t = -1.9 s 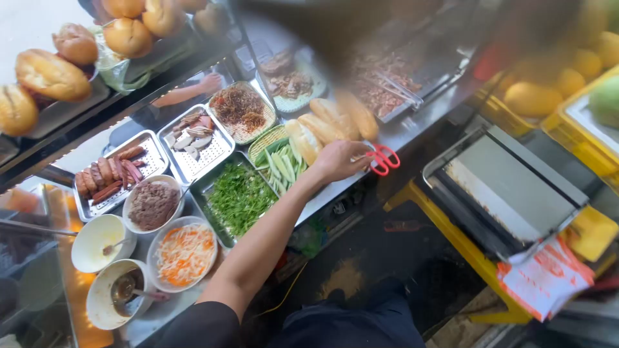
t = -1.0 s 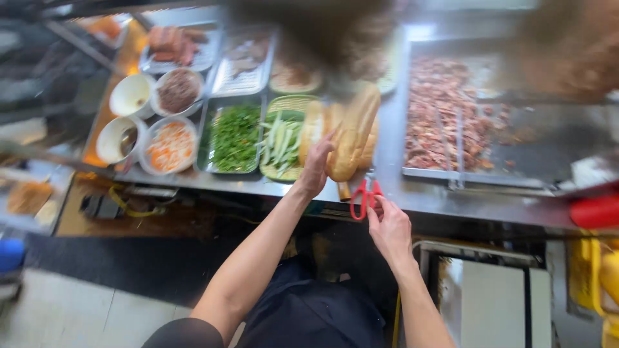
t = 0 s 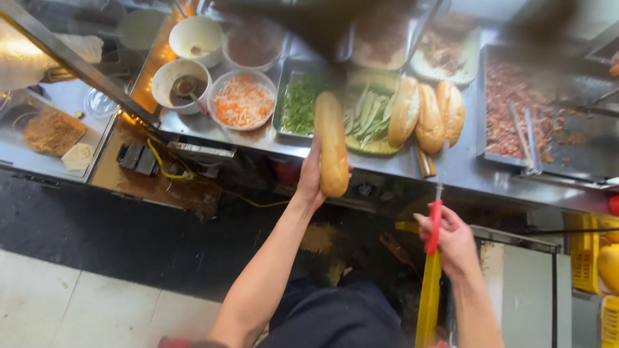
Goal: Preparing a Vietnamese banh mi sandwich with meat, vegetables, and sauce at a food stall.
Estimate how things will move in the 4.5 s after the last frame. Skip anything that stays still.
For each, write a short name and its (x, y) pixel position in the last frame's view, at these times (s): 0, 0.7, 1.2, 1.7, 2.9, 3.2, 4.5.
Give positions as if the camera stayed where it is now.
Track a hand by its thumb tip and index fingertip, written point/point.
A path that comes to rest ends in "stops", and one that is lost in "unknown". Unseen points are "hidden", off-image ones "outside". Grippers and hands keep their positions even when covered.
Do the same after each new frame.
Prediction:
baguette for the sandwich: (332, 144) (335, 120) (348, 126) (398, 147) (364, 119) (324, 85) outside
red-handled scissors: (437, 208) (354, 193) (362, 186) (388, 183) (488, 165) stops
left hand: (314, 136)/(342, 143) (319, 107)/(333, 109) (337, 121)/(346, 120) (391, 153)/(385, 137) (356, 140)/(350, 106) (322, 112)/(312, 71) (234, 16)/outside
right hand: (425, 218)/(425, 208) (343, 189)/(333, 185) (364, 178)/(349, 183) (434, 179)/(405, 184) (370, 138)/(394, 89) (326, 106)/(347, 51) (261, 15)/outside

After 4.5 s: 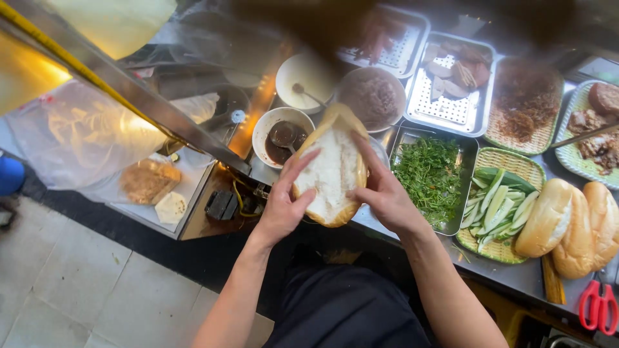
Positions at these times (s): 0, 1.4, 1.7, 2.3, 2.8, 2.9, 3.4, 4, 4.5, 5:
baguette for the sandwich: (333, 166) (314, 138) (311, 135) (310, 137) (306, 138) (307, 137) (309, 137) (351, 117) (353, 122) (313, 116)
metal pâté spoon: hidden hidden (395, 127) (400, 106) (384, 104) (383, 109) (375, 126) (380, 134) (413, 95) (399, 143)
left hand: (318, 195)/(317, 148) (330, 182)/(297, 138) (326, 177)/(292, 133) (326, 181)/(290, 138) (322, 179)/(289, 137) (323, 179)/(289, 136) (326, 179)/(290, 135) (364, 166)/(331, 109) (363, 173)/(339, 118) (338, 159)/(295, 104)
right hand: (353, 198)/(352, 136) (388, 139)/(383, 119) (402, 132)/(406, 119) (401, 116)/(400, 107) (391, 121)/(389, 114) (385, 122)/(383, 115) (383, 134)/(378, 129) (394, 155)/(390, 142) (418, 104)/(409, 101) (402, 150)/(395, 143)

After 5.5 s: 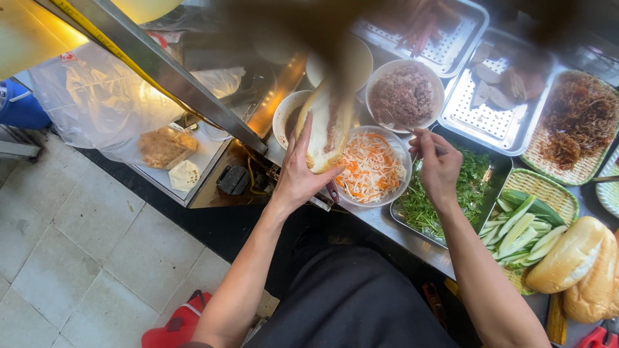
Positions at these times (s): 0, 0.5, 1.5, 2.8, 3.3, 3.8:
baguette for the sandwich: (326, 124) (357, 89) (344, 129) outside (614, 345) outside
metal pâté spoon: (400, 129) (369, 159) (425, 136) hidden outside outside
left hand: (341, 171)/(308, 109) (359, 147)/(340, 84) (346, 184)/(328, 118) outside outside/(602, 319) outside/(595, 330)
right hand: (423, 136)/(415, 130) (395, 192)/(392, 177) (451, 147)/(446, 142) outside outside outside

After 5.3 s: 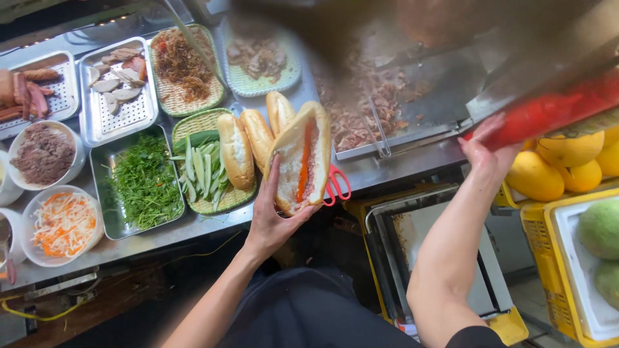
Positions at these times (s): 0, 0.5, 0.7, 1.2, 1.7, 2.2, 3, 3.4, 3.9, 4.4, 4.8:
baguette for the sandwich: (300, 159) (292, 189) (223, 217) outside outside outside (64, 154) (62, 150) (67, 140) (77, 142) (74, 138)
metal tongs: (374, 121) (198, 195) (94, 240) outside outside outside outside outside outside outside outside
bunch of chopped green herbs: hidden hidden hidden hidden hidden hidden hidden (84, 127) (51, 156) (84, 155) (80, 155)
cucumber slice: hidden hidden hidden hidden hidden hidden hidden hidden hidden (154, 103) (47, 131)
left hand: (313, 208)/(274, 154) (314, 248)/(270, 190) (253, 268)/(201, 215) (22, 286)/outside outside (1, 231)/outside (97, 185)/(36, 154) (96, 181)/(38, 148) (103, 170)/(43, 140) (109, 174)/(51, 141) (111, 169)/(49, 140)

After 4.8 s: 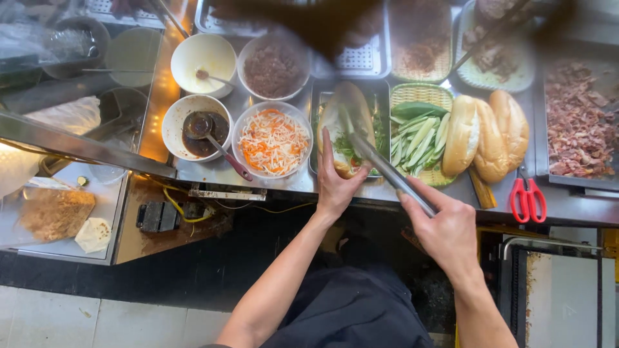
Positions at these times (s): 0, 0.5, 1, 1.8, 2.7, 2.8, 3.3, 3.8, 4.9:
baguette for the sandwich: (346, 130) (360, 127) (344, 119) (342, 112) (337, 120) (339, 116) (344, 115) (324, 109) (293, 130)
metal tongs: (387, 170) (417, 83) (432, 85) (436, 53) (430, 81) (444, 51) (448, 29) (399, 104) (359, 52)
bunch of chopped green herbs: (346, 148) (361, 142) (346, 131) (345, 124) (340, 134) (341, 132) (345, 131) (327, 126) (294, 147)
cucumber slice: (347, 121) (364, 127) (349, 119) (348, 112) (336, 107) (336, 100) (341, 98) hidden (283, 114)
orange-edged pork slice: hidden hidden hidden (406, 39) (343, 120) (345, 117) (350, 117) (330, 110) (294, 125)
brown pork roll slices: hidden hidden hidden hidden hidden hidden (414, 22) (342, 87) (306, 144)
left hand: (371, 167)/(323, 127) (382, 166)/(335, 124) (369, 151)/(322, 114) (367, 145)/(322, 105) (367, 148)/(317, 116) (366, 148)/(317, 115) (368, 147)/(322, 113) (353, 139)/(300, 110) (327, 158)/(267, 136)
right hand: (411, 193)/(421, 173) (430, 103)/(436, 86) (446, 101)/(450, 87) (443, 71)/(451, 55) (442, 102)/(451, 79) (453, 73)/(462, 55) (453, 40)/(456, 28) (428, 120)/(421, 107) (371, 64)/(377, 50)

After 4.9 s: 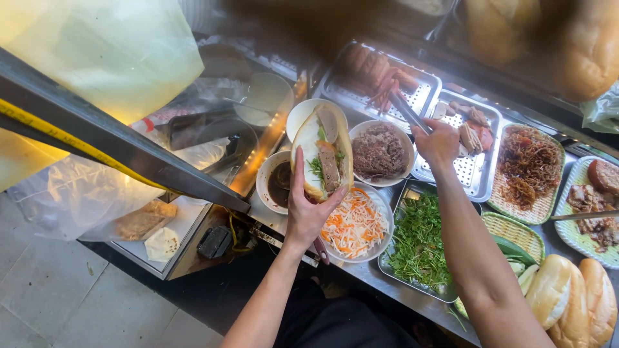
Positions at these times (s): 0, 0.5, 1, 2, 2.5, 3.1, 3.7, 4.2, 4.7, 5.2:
baguette for the sandwich: (323, 152) (326, 155) (349, 171) outside (600, 324) (589, 317) (602, 338) (558, 303) (553, 294) (563, 292)
metal tongs: (408, 113) (397, 107) (403, 191) outside outside outside outside (603, 286) (611, 300) outside
bunch of chopped green herbs: (317, 167) (320, 170) (341, 189) outside (589, 334) (577, 329) (589, 346) (547, 312) (541, 304) (549, 305)
orange-edged pork slice: (326, 148) (329, 150) (410, 211) outside (600, 334) (600, 315) (613, 341) (568, 302) (564, 294) hidden
brown pork roll slices: (330, 169) (332, 171) (356, 191) outside (605, 340) (593, 334) outside (559, 319) (554, 311) (560, 316)
red sausage strip: (384, 96) (382, 97) (354, 159) (571, 327) (588, 304) (571, 301) (588, 325) (544, 290) (540, 282) (548, 282)
roast pork piece: hidden hidden hidden outside outside (604, 296) outside (573, 284) (569, 277) (581, 276)
roast pork piece: hidden hidden hidden hidden hidden hidden hidden (585, 251) (603, 267) (596, 310)
left hand: (343, 190)/(298, 146) (346, 193)/(301, 147) (365, 214)/(326, 161) outside/(554, 319) outside/(578, 297) outside/(570, 297) outside/(577, 309) (562, 344)/(537, 279) (558, 336)/(531, 271) (561, 338)/(543, 271)
right hand: (414, 127)/(425, 118) (404, 121)/(410, 112) (425, 221)/(431, 200) outside outside outside outside (604, 305)/(616, 293) (614, 323)/outside outside

